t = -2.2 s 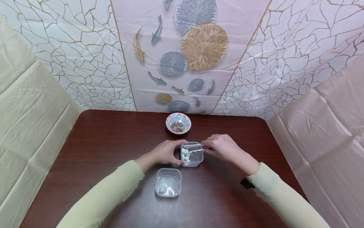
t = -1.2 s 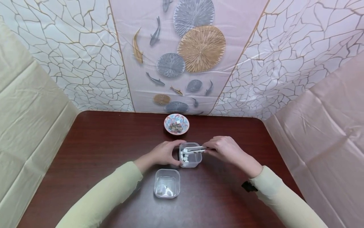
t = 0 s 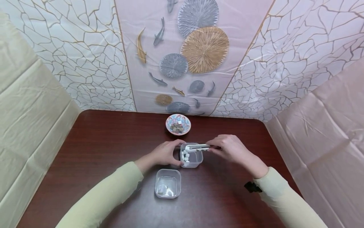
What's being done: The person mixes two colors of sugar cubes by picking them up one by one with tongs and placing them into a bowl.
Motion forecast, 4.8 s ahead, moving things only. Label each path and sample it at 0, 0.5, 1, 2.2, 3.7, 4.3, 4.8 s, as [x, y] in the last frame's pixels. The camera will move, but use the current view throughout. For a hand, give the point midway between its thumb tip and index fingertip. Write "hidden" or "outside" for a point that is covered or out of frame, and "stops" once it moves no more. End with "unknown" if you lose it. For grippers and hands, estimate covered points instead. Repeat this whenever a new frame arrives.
white tongs: [200, 148] [202, 132] [195, 125] [195, 123] [194, 153] [196, 149] [199, 136]
white sugar cube: [187, 148] [189, 132] [182, 125] [178, 125] stops
white sugar cube: hidden hidden hidden hidden [186, 155] [184, 153] [186, 138]
right hand: [211, 147] [213, 132] [204, 124] [206, 123] [204, 151] [206, 148] [211, 134]

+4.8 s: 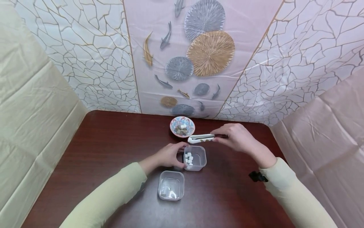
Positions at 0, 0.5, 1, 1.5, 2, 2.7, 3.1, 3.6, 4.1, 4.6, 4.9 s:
white tongs: [203, 138] [200, 126] [197, 125] [199, 124] [209, 137] [202, 155] [201, 156] [199, 155] stops
white sugar cube: [191, 140] [187, 128] stops
right hand: [215, 137] [210, 126] [206, 124] [210, 124] [221, 136] [214, 153] [212, 155] [210, 154] stops

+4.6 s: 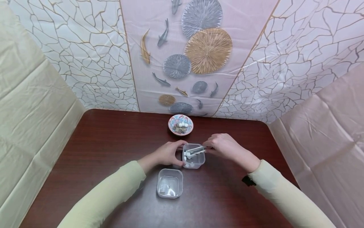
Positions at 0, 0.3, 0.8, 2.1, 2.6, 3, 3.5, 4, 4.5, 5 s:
white tongs: [197, 151] [197, 151] [202, 143] [196, 123] [203, 130] [206, 143] [205, 151] [201, 154] [199, 155] [201, 151]
white sugar cube: [188, 155] [188, 155] [190, 146] [182, 128] stops
right hand: [209, 149] [209, 150] [213, 142] [205, 123] [214, 129] [217, 141] [216, 150] [213, 154] [210, 154] [213, 151]

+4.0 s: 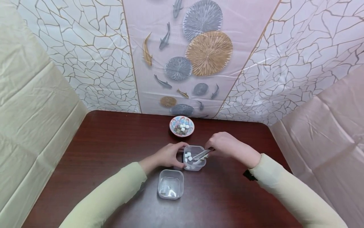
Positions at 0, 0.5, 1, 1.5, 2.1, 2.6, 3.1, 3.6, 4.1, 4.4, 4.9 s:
white tongs: [202, 155] [200, 156] [202, 152] [200, 154] [201, 151] [206, 138] [200, 126] [198, 125] [202, 127] [206, 133] [206, 149]
white sugar cube: [190, 158] [190, 158] [190, 158] [190, 158] [191, 156] [195, 141] [188, 128] stops
right hand: [214, 155] [211, 155] [214, 152] [212, 154] [212, 151] [218, 137] [210, 126] [207, 125] [211, 126] [217, 131] [217, 147]

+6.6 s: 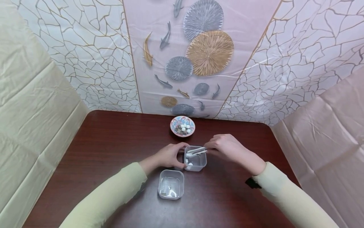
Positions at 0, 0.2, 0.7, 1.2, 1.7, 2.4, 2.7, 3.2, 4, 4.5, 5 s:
white tongs: [198, 151] [201, 149] [203, 133] [197, 127] [195, 127] [206, 134] [208, 145] [202, 152] [198, 154] [198, 154] [200, 152]
white sugar cube: [189, 155] [191, 152] [191, 135] [185, 130] [185, 133] stops
right hand: [210, 150] [214, 147] [216, 132] [207, 126] [205, 126] [217, 133] [218, 144] [214, 152] [210, 154] [210, 153] [212, 151]

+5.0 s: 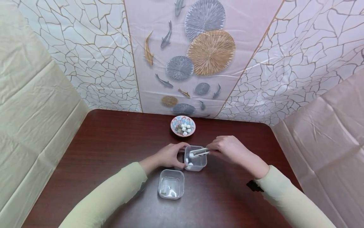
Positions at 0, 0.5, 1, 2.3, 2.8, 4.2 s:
white tongs: [201, 152] [205, 137] [195, 126] [204, 132] [208, 149] [197, 153]
white sugar cube: [192, 155] [194, 138] [183, 128] stops
right hand: [212, 151] [217, 136] [204, 125] [215, 131] [220, 147] [209, 152]

